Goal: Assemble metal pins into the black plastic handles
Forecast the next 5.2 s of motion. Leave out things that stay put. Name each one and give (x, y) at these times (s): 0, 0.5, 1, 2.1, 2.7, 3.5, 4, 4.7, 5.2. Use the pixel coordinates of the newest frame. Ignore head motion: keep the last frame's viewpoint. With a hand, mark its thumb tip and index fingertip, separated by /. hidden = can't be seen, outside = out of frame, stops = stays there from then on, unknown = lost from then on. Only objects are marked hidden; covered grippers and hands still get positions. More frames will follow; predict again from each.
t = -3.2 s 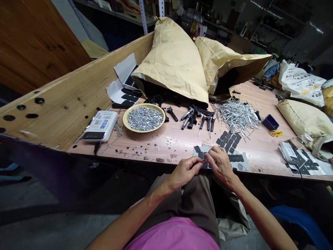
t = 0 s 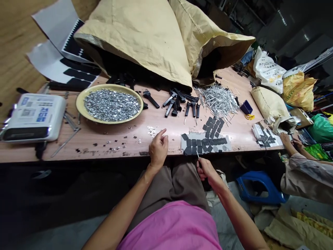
black plastic handle with metal pin: (199, 162) (205, 167) hidden hidden hidden hidden hidden hidden hidden
black plastic handle with metal pin: (187, 110) (187, 110) (181, 109) (150, 170) (157, 156) (166, 155) (185, 156) (198, 160) (194, 164)
left hand: (165, 136)/(165, 130) (174, 130)/(176, 127) (185, 117)/(186, 118) (155, 141)/(158, 140) (168, 138)/(171, 138) (179, 145)/(182, 142) (183, 150)/(188, 154) (201, 164)/(203, 161) (204, 158)/(202, 165)
right hand: (198, 158)/(198, 165) (202, 162)/(202, 171) (219, 164)/(216, 158) (166, 126)/(163, 127) (170, 131)/(174, 129) (180, 142)/(176, 141) (190, 153)/(187, 152) (201, 156)/(199, 161) (205, 157)/(200, 159)

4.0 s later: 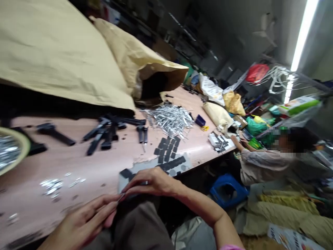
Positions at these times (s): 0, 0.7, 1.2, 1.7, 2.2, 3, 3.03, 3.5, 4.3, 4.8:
black plastic handle with metal pin: (113, 205) (132, 205) (123, 215) (110, 238) (113, 236) (129, 209) (129, 209) (132, 209) (130, 218) (129, 209)
left hand: (111, 197)/(126, 196) (140, 206)/(143, 200) (141, 198)/(144, 206) (142, 199)/(145, 207) (143, 201)/(147, 205) (146, 196)/(145, 205) (146, 196)/(145, 205) (144, 199)/(148, 203) (145, 201)/(144, 212) (143, 194)/(145, 200)
right hand: (124, 197)/(120, 197) (138, 195)/(142, 200) (142, 196)/(139, 199) (145, 197)/(139, 199) (148, 196)/(143, 198) (147, 196)/(144, 196) (147, 196)/(144, 196) (146, 195)/(153, 199) (147, 201)/(151, 204) (145, 192)/(141, 193)

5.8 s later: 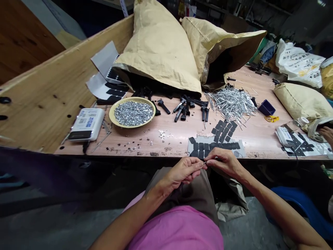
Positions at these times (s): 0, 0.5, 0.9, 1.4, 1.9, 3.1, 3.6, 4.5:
black plastic handle with metal pin: (194, 170) (194, 170) (196, 167) (197, 166) (201, 159) (211, 161) (216, 160) (206, 171)
left hand: (206, 163)/(205, 170) (207, 162)/(205, 169) (208, 163)/(204, 171) (208, 161)/(205, 169) (206, 156)/(204, 161) (182, 147)/(186, 142) (167, 141)/(171, 136) (166, 141)/(169, 135)
right hand: (207, 162)/(204, 162) (207, 162)/(204, 162) (207, 158)/(208, 165) (206, 156)/(206, 162) (208, 151)/(210, 161) (211, 164)/(210, 167) (210, 163)/(206, 169) (202, 163)/(201, 171)

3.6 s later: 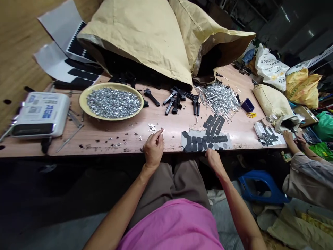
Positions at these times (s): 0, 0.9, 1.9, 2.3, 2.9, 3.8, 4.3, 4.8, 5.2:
black plastic handle with metal pin: (208, 153) (199, 163) hidden hidden hidden hidden hidden hidden hidden
black plastic handle with metal pin: (195, 108) (195, 108) (196, 108) (187, 113) (150, 158) (161, 158) (159, 160) (167, 155) (167, 160)
left hand: (160, 135)/(163, 130) (158, 135)/(161, 129) (161, 135)/(164, 130) (182, 135)/(189, 129) (159, 144)/(162, 141) (173, 138)/(175, 135) (175, 141)/(179, 136) (180, 146)/(185, 145) (183, 145)/(187, 145)
right hand: (202, 156)/(198, 161) (195, 156)/(195, 163) (198, 119)/(199, 122) (197, 124)/(198, 130) (166, 126)/(164, 128) (175, 132)/(178, 130) (180, 136)/(175, 134) (183, 142)/(179, 142) (184, 142)/(181, 143)

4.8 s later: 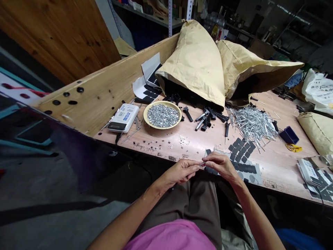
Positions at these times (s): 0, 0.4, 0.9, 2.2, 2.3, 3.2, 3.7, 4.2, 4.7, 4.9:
black plastic handle with metal pin: (188, 172) (189, 178) (194, 172) (196, 174) (196, 175) (197, 173) (194, 162) (195, 163) (198, 166) (198, 167)
left hand: (203, 167)/(206, 166) (205, 167)/(208, 167) (202, 165)/(207, 161) (207, 166)/(210, 166) (207, 166)/(210, 166) (208, 166)/(211, 165) (208, 150)/(208, 148) (209, 152)/(211, 150) (211, 159)/(212, 157) (212, 159)/(212, 156)
right hand: (206, 163)/(202, 162) (207, 163)/(203, 164) (207, 161)/(204, 161) (210, 163)/(205, 163) (210, 162)/(205, 162) (208, 162)/(207, 162) (209, 142)/(208, 147) (211, 147)/(208, 149) (212, 156)/(211, 154) (213, 156)/(210, 155)

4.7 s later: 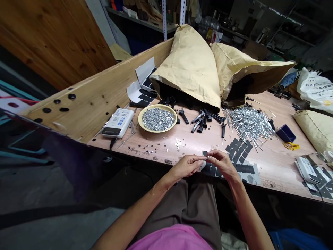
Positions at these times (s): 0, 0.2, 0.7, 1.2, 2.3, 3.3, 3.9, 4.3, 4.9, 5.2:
black plastic handle with metal pin: (191, 168) (191, 168) (193, 169) (200, 172) (204, 172) (208, 172) (207, 169) (207, 168) (207, 169) (209, 170)
left hand: (206, 160)/(208, 158) (207, 160)/(208, 158) (208, 164)/(210, 163) (208, 174)/(211, 172) (210, 172)/(214, 172) (215, 174)/(218, 174) (214, 169)/(216, 166) (211, 169)/(218, 166) (212, 169)/(218, 168) (212, 171)/(218, 169)
right hand: (207, 157)/(207, 155) (208, 157)/(206, 156) (210, 161)/(206, 161) (213, 173)/(206, 172) (218, 172)/(211, 170) (219, 174)/(215, 173) (219, 167)/(214, 165) (217, 165)/(215, 168) (217, 166)/(215, 167) (219, 163)/(218, 172)

